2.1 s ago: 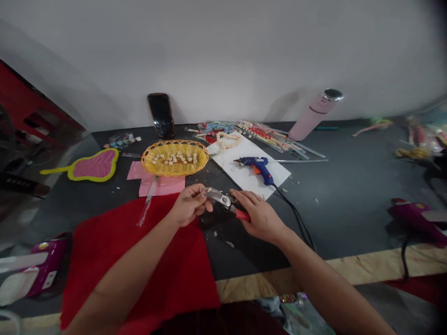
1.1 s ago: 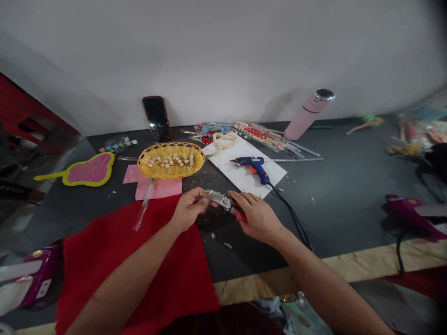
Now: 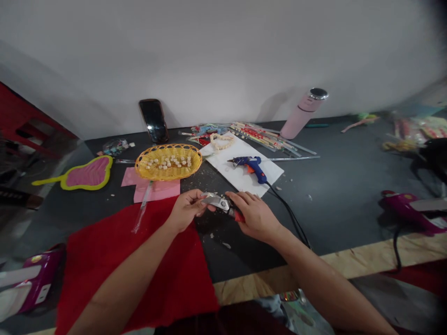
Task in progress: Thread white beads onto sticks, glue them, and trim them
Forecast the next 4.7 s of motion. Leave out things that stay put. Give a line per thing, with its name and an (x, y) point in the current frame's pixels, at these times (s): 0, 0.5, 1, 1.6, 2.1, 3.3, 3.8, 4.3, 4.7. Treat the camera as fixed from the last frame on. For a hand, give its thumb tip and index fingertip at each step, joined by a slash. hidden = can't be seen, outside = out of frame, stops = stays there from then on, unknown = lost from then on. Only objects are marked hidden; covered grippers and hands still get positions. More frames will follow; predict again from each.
right hand: (239, 214)/(226, 195) (238, 213)/(227, 196) (238, 213)/(225, 195) (237, 213)/(226, 194) (238, 214)/(226, 195) (236, 212)/(230, 207) stops

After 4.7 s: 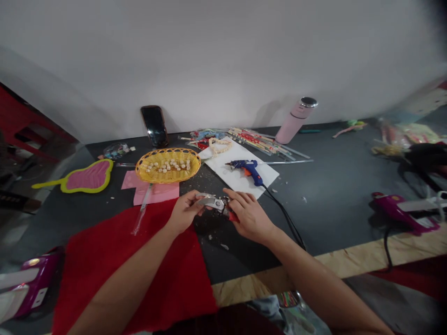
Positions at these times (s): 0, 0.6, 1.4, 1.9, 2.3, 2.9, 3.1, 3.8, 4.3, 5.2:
right hand: (234, 214)/(228, 209) (233, 217)/(221, 196) stops

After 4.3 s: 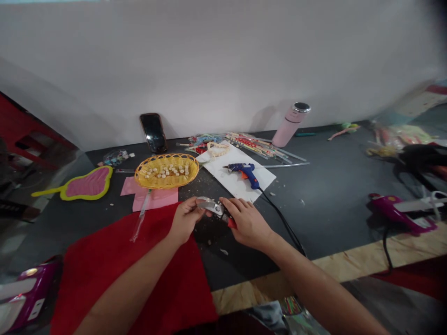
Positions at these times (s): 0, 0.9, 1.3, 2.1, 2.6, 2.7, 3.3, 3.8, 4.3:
left hand: (207, 207)/(208, 209) (208, 206)/(207, 204) (208, 208)/(204, 210) (208, 209)/(204, 210) (205, 215)/(201, 216) (203, 215)/(201, 216) (206, 205)/(207, 202) (207, 209)/(207, 208) (208, 209)/(207, 210)
right hand: (233, 221)/(221, 200) (231, 218)/(222, 199) (235, 222)/(220, 199) (233, 222)/(220, 199) (234, 226)/(218, 204) (234, 227)/(219, 205) (230, 220)/(225, 215) (229, 222)/(223, 216) (232, 222)/(226, 211)

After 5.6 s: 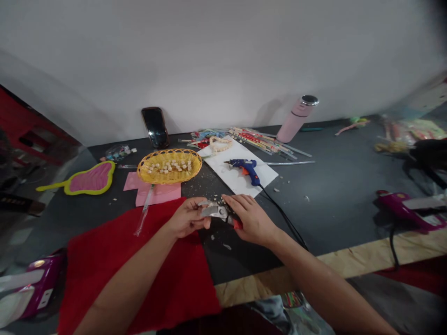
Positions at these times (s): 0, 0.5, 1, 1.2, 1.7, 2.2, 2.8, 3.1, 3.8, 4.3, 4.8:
red-handled cutting pliers: (229, 217) (229, 215) (229, 216) (229, 219) (228, 211) (230, 214) (230, 216) (230, 216) (229, 216) (228, 217) (238, 202)
left hand: (207, 212)/(205, 215) (209, 207)/(206, 211) (209, 212)/(205, 214) (206, 211)/(208, 217) (212, 205)/(211, 203) (212, 209)/(210, 213) (211, 209)/(211, 213) (211, 209)/(209, 212) (209, 213)/(208, 213) (206, 206)/(206, 211) (206, 195)/(205, 203)
right hand: (237, 221)/(222, 198) (238, 223)/(223, 203) (238, 222)/(222, 197) (237, 222)/(221, 199) (236, 217)/(226, 199) (239, 219)/(224, 197) (238, 223)/(224, 204) (237, 223)/(224, 202) (238, 224)/(222, 199) (233, 223)/(222, 208) (238, 205)/(231, 195)

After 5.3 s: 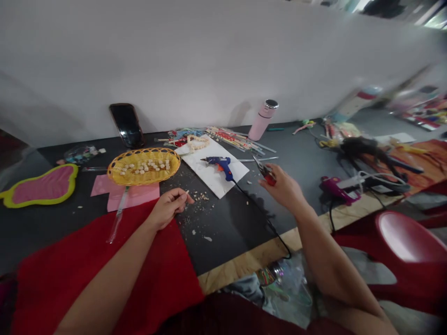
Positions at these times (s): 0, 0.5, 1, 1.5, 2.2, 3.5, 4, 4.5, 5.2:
red-handled cutting pliers: (267, 175) (272, 189) stops
small wooden stick: (186, 193) (188, 193) (193, 194) (194, 194) (167, 190) (188, 206) (185, 202) (189, 201) (184, 205)
left hand: (189, 195)/(189, 201) (189, 196)/(192, 201) (191, 198)/(195, 195) (192, 198)/(193, 196) (170, 196)/(172, 190) (188, 210)/(190, 208) (187, 208)/(190, 207) (188, 207)/(194, 206) (183, 210)/(189, 208)
right hand: (261, 182)/(267, 167) (253, 196)/(254, 198) (228, 199)/(227, 204) (230, 203)/(224, 202) (293, 209)/(289, 206) (220, 224)/(210, 230) (230, 186)/(219, 188) (209, 218)/(197, 222) (192, 305)/(193, 298)

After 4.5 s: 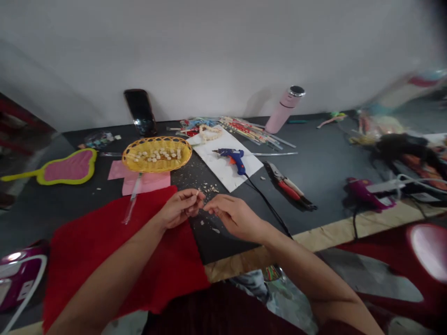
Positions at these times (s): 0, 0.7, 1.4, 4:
small wooden stick: (199, 192) (194, 196) (182, 183) hidden
red felt cloth: (127, 251) (128, 257) (143, 263) (147, 264)
left hand: (197, 197)/(204, 197) (193, 200)/(199, 199) (181, 191)/(184, 187) (96, 165)/(99, 164)
right hand: (219, 211)/(206, 213) (197, 290)/(198, 283) (208, 246)/(210, 244) (223, 209)/(220, 209)

